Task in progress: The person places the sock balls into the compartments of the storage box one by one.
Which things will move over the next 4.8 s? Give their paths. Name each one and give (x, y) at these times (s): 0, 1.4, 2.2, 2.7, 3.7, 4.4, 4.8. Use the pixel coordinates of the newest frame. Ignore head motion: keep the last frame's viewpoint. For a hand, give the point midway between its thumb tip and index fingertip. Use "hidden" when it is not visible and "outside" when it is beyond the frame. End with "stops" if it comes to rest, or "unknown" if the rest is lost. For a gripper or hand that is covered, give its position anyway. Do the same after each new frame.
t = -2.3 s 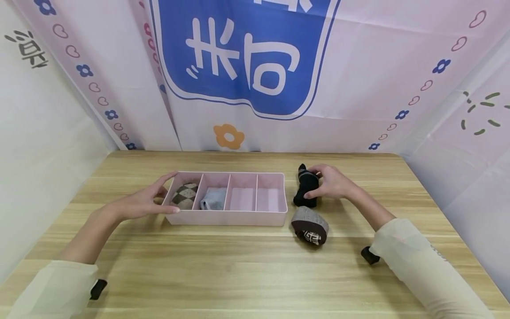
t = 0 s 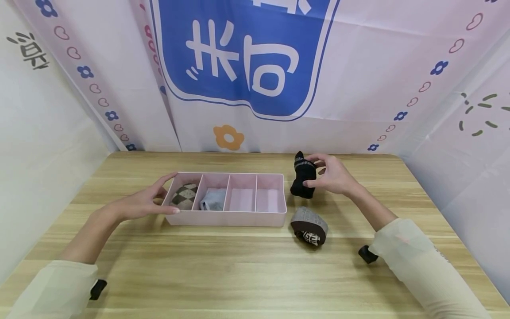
black sock ball with grey stripes: (304, 176) (287, 173) (265, 179) (257, 181) (244, 189) (242, 193) (243, 194)
right hand: (298, 171) (282, 168) (259, 173) (250, 176) (236, 184) (233, 194) (233, 196)

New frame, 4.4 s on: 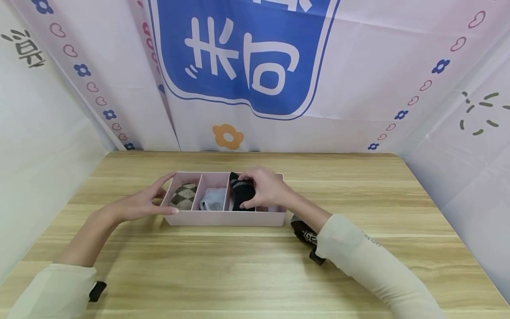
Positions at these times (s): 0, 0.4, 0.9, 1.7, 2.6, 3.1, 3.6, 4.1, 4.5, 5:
right hand: (233, 193) (233, 196) (233, 192) (252, 184) (288, 192) (299, 213) (303, 223) stops

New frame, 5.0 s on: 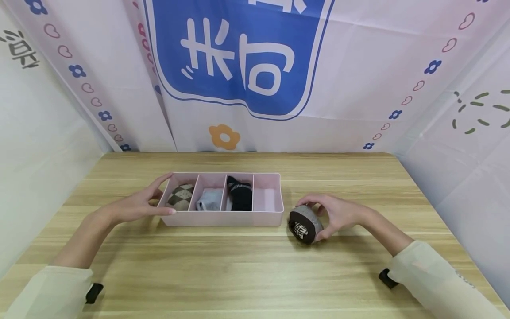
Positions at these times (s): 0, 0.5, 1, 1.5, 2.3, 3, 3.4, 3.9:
grey and brown sock ball: (304, 225) (303, 218) (302, 207) (297, 192) (270, 185) (268, 195) stops
right hand: (299, 223) (298, 217) (299, 205) (293, 191) (265, 183) (260, 195) (260, 195) (284, 178)

